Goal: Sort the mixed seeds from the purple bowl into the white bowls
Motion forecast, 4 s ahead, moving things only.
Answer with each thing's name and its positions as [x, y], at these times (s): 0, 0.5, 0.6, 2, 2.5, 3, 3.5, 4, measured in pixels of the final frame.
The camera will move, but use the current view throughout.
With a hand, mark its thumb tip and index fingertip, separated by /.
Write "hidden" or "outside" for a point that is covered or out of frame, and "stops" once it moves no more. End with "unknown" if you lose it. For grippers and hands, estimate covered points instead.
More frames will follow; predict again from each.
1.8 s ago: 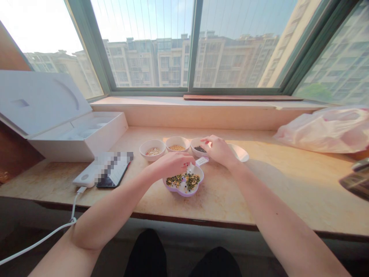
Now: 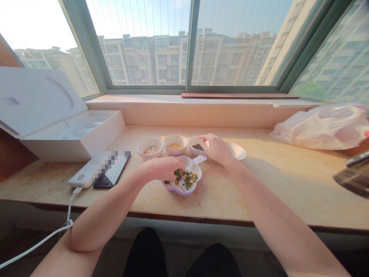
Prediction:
left hand: [175, 175]/[178, 178] [176, 171]/[178, 179] [176, 171]/[178, 179] [186, 157]/[189, 158] [179, 168]/[182, 172] unknown
right hand: [201, 143]/[197, 140] [198, 144]/[195, 141] [198, 144]/[195, 141] [185, 157]/[192, 163] [207, 140]/[207, 142] [226, 153]/[228, 154] [226, 157]/[229, 157] [224, 153]/[225, 155]

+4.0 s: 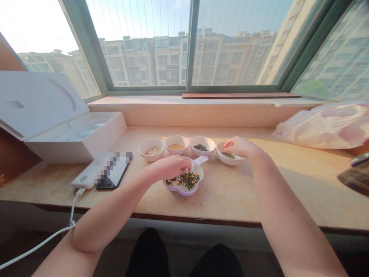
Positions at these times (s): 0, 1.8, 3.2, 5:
left hand: [182, 168]/[189, 176] [184, 182]/[189, 181] [185, 168]/[199, 166] [180, 174]/[182, 176]
right hand: [226, 154]/[227, 155] [212, 142]/[209, 144] [218, 144]/[215, 145] [190, 152]/[190, 152]

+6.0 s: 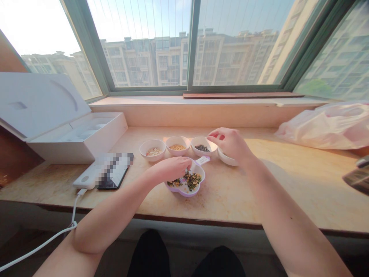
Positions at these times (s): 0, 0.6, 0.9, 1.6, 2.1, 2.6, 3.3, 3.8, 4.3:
left hand: [183, 169]/[186, 173] [190, 159]/[190, 158] [193, 155]/[188, 150] [187, 151]/[187, 148] [182, 177]/[190, 180] [186, 173]/[187, 179] [188, 167]/[197, 168] [191, 159]/[199, 156] [193, 159]/[196, 159]
right hand: [208, 138]/[208, 140] [230, 145]/[226, 145] [199, 143]/[196, 143] [189, 152]/[186, 153] [192, 147]/[191, 148] [194, 146]/[192, 147] [226, 150]/[229, 154] [200, 146]/[198, 149] [191, 160]/[193, 165]

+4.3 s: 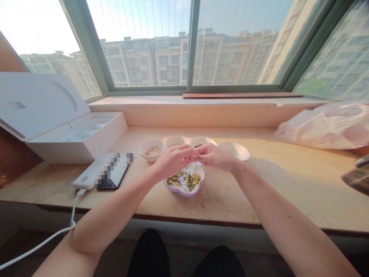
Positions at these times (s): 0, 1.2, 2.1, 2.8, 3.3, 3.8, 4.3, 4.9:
mixed seeds: [184, 180] [188, 182] [181, 180] [181, 180] [181, 180] [174, 178] [177, 181] [181, 180]
left hand: [192, 159]/[196, 159] [192, 177]/[194, 181] [193, 171]/[192, 174] [188, 155]/[187, 158] [175, 144]/[173, 149] [179, 145]/[180, 151] stops
right hand: [190, 160]/[193, 165] [193, 149]/[190, 150] [228, 154]/[230, 159] [205, 146]/[202, 148] [173, 187]/[169, 173] [170, 180]/[174, 176] [174, 175]/[175, 178] [174, 171]/[175, 177]

